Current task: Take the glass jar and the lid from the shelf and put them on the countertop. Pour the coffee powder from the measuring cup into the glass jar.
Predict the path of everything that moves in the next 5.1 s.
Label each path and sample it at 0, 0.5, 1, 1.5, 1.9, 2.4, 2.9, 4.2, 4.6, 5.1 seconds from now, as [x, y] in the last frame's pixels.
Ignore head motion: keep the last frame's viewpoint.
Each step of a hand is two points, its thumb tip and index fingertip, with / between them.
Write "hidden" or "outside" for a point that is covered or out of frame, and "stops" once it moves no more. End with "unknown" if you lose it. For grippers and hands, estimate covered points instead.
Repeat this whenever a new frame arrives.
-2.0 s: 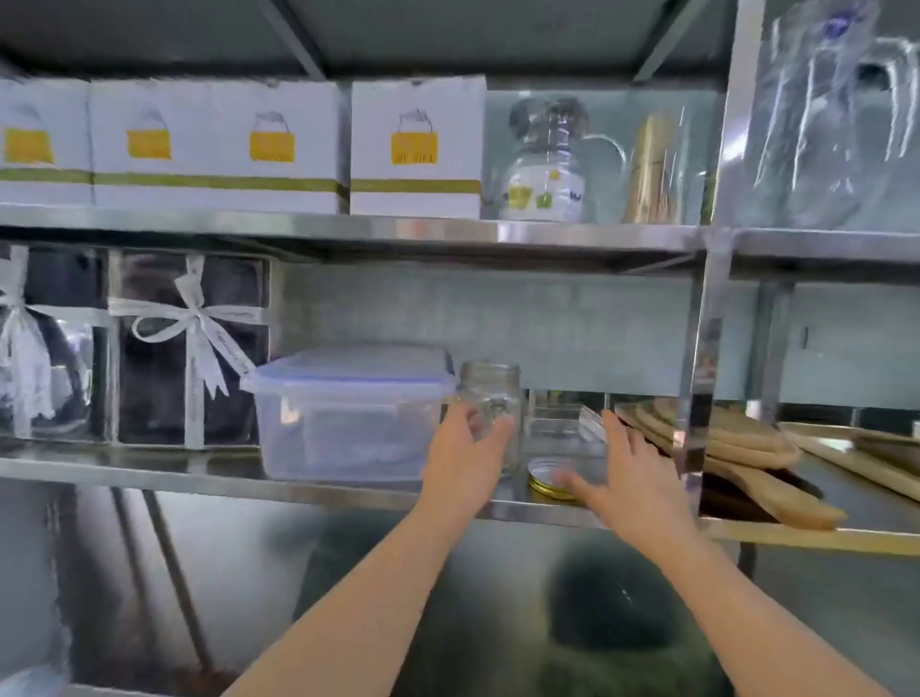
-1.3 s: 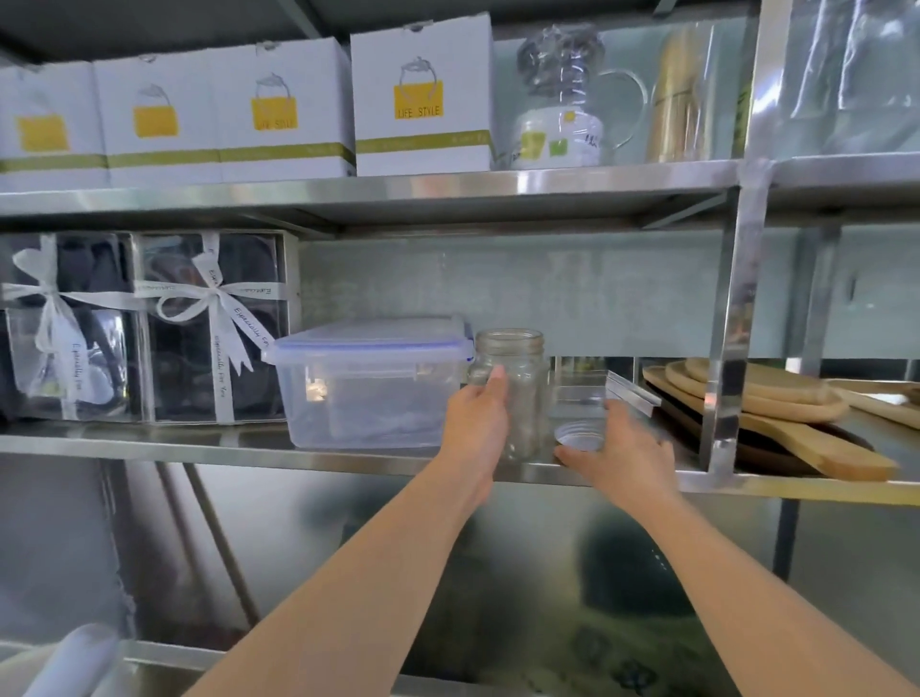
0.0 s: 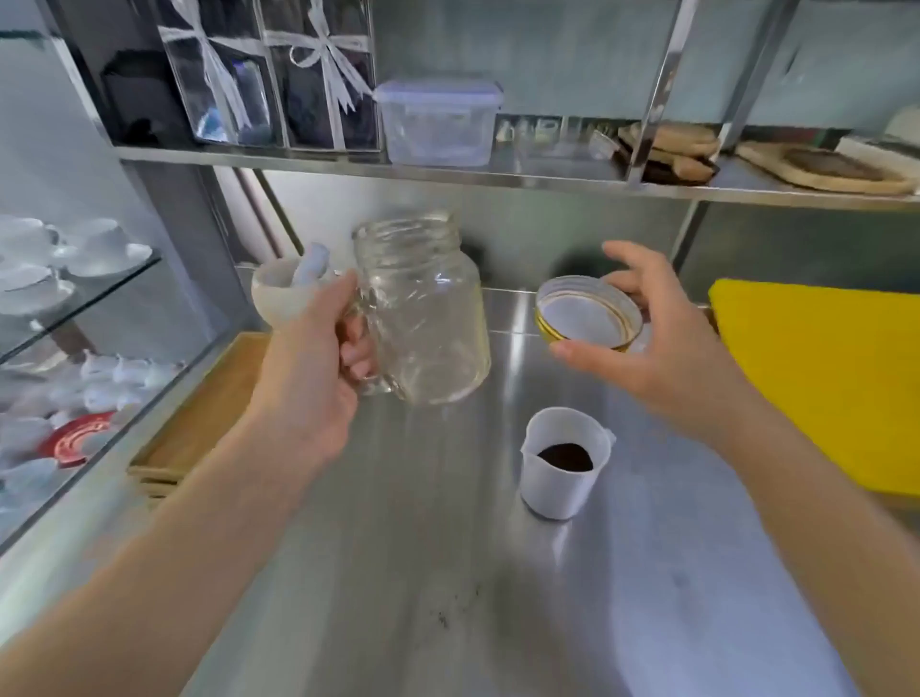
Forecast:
glass mason jar with handle: [423, 312] [437, 524] [477, 579] [484, 571] [481, 574] stops
gold metal jar lid: [588, 315] [564, 510] [574, 594] [569, 616] [565, 615] [570, 623] stops
translucent plastic measuring cup: [563, 463] [563, 463] [563, 463] [563, 463] [563, 463] [563, 463] [562, 462] [602, 421] [590, 458] [551, 499]
left hand: [359, 272]/[345, 301] [392, 483]/[366, 550] [442, 532]/[427, 581] [446, 522]/[408, 567] [440, 515]/[415, 560] [452, 455]/[463, 476] [535, 427]/[545, 433] [547, 378]/[567, 378] [508, 408]/[528, 417] [428, 510]/[442, 535]
right hand: [545, 348]/[596, 238] [525, 532]/[567, 447] [538, 614]/[597, 526] [542, 643]/[590, 552] [526, 631]/[571, 536] [581, 515]/[604, 470] [573, 476]/[594, 413] [652, 371]/[642, 384] [622, 406]/[622, 417] [580, 454]/[587, 458]

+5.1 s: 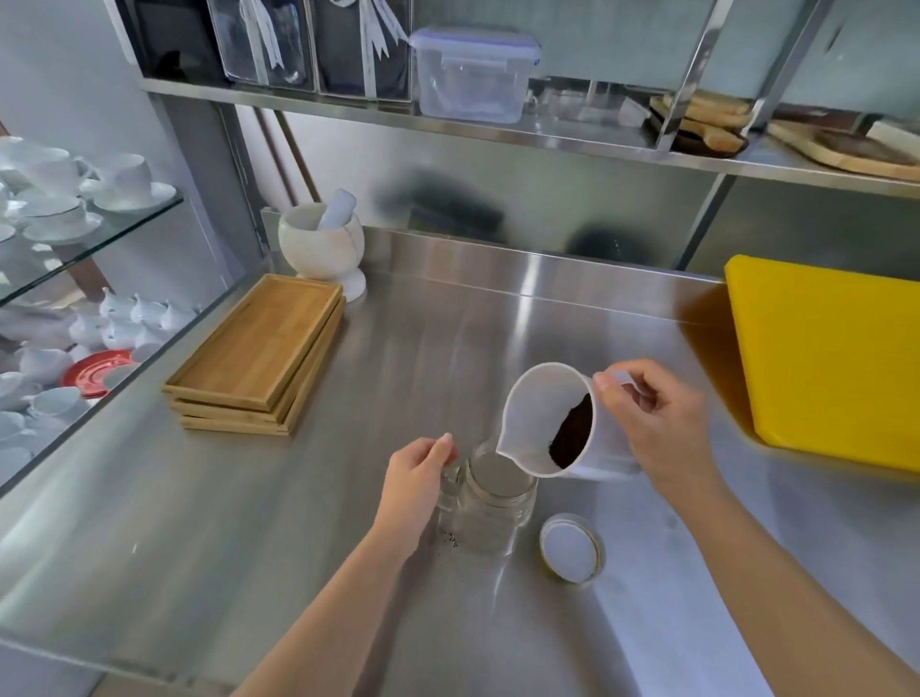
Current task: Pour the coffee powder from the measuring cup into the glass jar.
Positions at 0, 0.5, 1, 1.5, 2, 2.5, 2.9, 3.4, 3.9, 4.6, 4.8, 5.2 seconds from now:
translucent plastic measuring cup: [569, 424] [565, 433] [556, 432] [547, 431] [547, 429] [543, 428] [541, 420] [538, 417] [538, 412] [537, 405] [531, 403] [528, 403]
left hand: [448, 437]/[460, 461] [465, 440]/[447, 476] [463, 441]/[440, 480] stops
right hand: [602, 380]/[606, 387] [579, 389]/[592, 394] [563, 389]/[573, 390] [548, 390]/[565, 389] [542, 392]/[562, 391] [539, 392]/[557, 391] [531, 390]/[556, 388] [529, 391]/[553, 385] [522, 395]/[551, 387] [521, 388]/[548, 381] [512, 385]/[541, 381] [505, 393]/[539, 388]

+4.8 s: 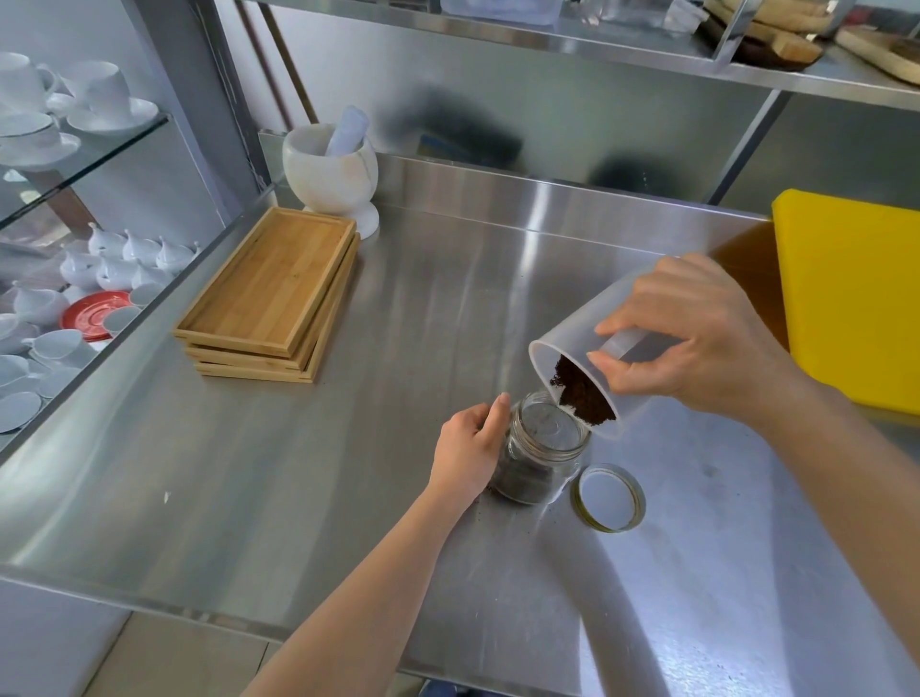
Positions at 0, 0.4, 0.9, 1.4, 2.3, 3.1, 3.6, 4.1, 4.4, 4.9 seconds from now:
translucent plastic measuring cup: [602, 354] [598, 354] [592, 354] [593, 347] [593, 342] [592, 344] [598, 350] [593, 340] stops
right hand: [584, 334]/[607, 329] [575, 342]/[604, 337] [575, 350]/[594, 337] [575, 347]/[597, 335] [567, 346]/[593, 334] [564, 348]/[591, 339] [572, 355]/[597, 345] [563, 356]/[590, 344] [568, 352]/[598, 344] [568, 360]/[598, 354]

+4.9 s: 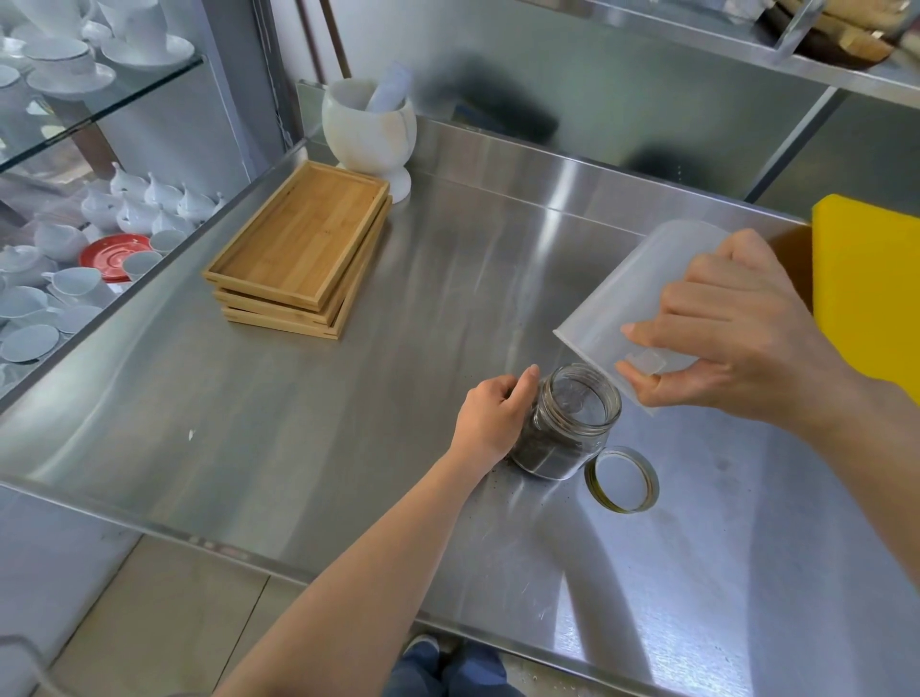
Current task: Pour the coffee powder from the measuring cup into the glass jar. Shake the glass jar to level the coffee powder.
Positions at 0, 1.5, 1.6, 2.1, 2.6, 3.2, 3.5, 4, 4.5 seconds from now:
glass mason jar with handle: [566, 424] [564, 422] [562, 422] [559, 422] [559, 421] [558, 420] [564, 422] [585, 408] [585, 389]
translucent plastic measuring cup: [644, 310] [680, 358] [704, 372] [702, 398] [712, 395] stops
left hand: [534, 368]/[503, 405] [531, 370]/[501, 408] [530, 369]/[502, 408] [528, 370]/[507, 411] [527, 370]/[509, 410] [536, 367]/[516, 413] [494, 350]/[504, 378] [518, 323]/[511, 293] [462, 282]/[433, 250]
right hand: [617, 331]/[646, 329] [743, 326]/[735, 333] [769, 331]/[765, 348] [764, 409]/[753, 404] [771, 376]/[776, 370] [547, 477]/[568, 381] [545, 468]/[581, 390] [556, 452]/[600, 380] [555, 434]/[605, 357]

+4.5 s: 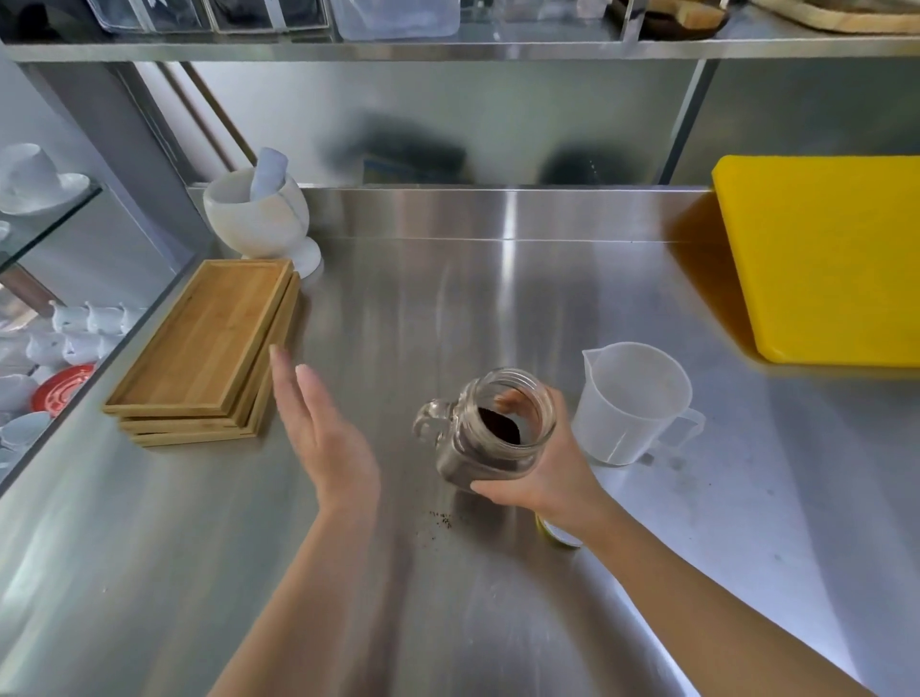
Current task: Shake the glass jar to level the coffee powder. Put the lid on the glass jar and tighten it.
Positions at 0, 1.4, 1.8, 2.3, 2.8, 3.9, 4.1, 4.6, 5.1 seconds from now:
glass mason jar with handle: [494, 433] [435, 424] [427, 420] [451, 440] [463, 463] stops
gold metal jar lid: [561, 527] [561, 527] [561, 527] [561, 527] [561, 527] [558, 456] [550, 406] [471, 425] [457, 441]
left hand: [318, 368]/[293, 338] [372, 410]/[371, 445] [370, 407]/[369, 440] [396, 416]/[398, 443] [421, 427]/[421, 431] [408, 433]/[414, 462] [411, 432]/[415, 466] [407, 428]/[419, 455] [407, 431]/[419, 452]
right hand: [474, 489]/[507, 393] [435, 461]/[476, 367] [427, 480]/[456, 374] [472, 490]/[465, 391] [470, 513]/[471, 413] [538, 484]/[529, 400] [509, 433]/[546, 364] [453, 452]/[478, 402] [447, 477]/[446, 408]

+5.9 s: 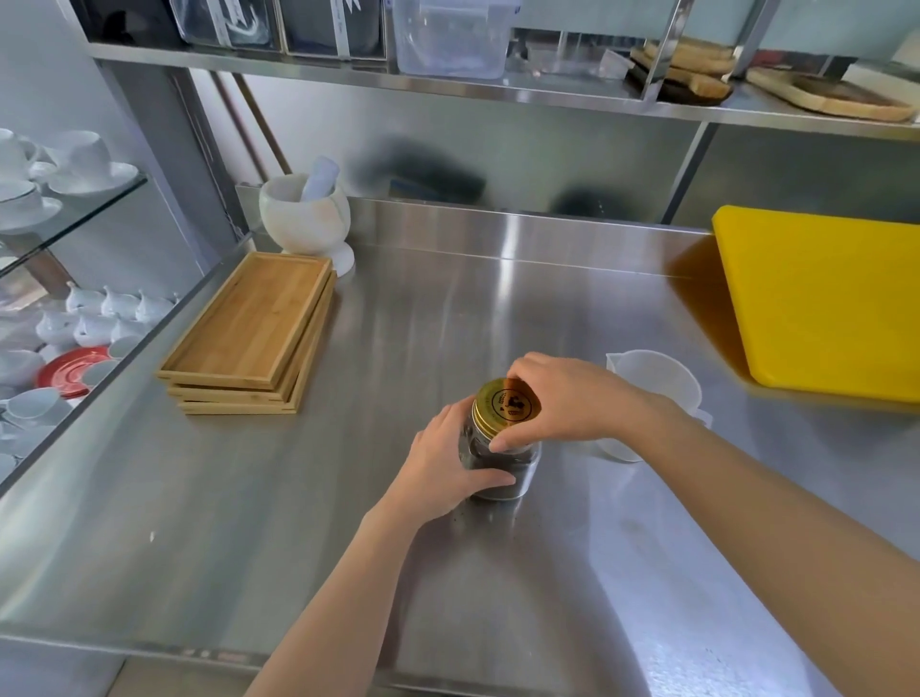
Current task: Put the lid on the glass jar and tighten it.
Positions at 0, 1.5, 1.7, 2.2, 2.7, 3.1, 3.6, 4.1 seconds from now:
right hand: [486, 443]/[506, 389] [498, 451]/[466, 383] [482, 441]/[490, 385] [518, 444]/[467, 392] [488, 446]/[482, 382] [497, 449]/[476, 395] [510, 445]/[465, 398] [486, 441]/[488, 395]

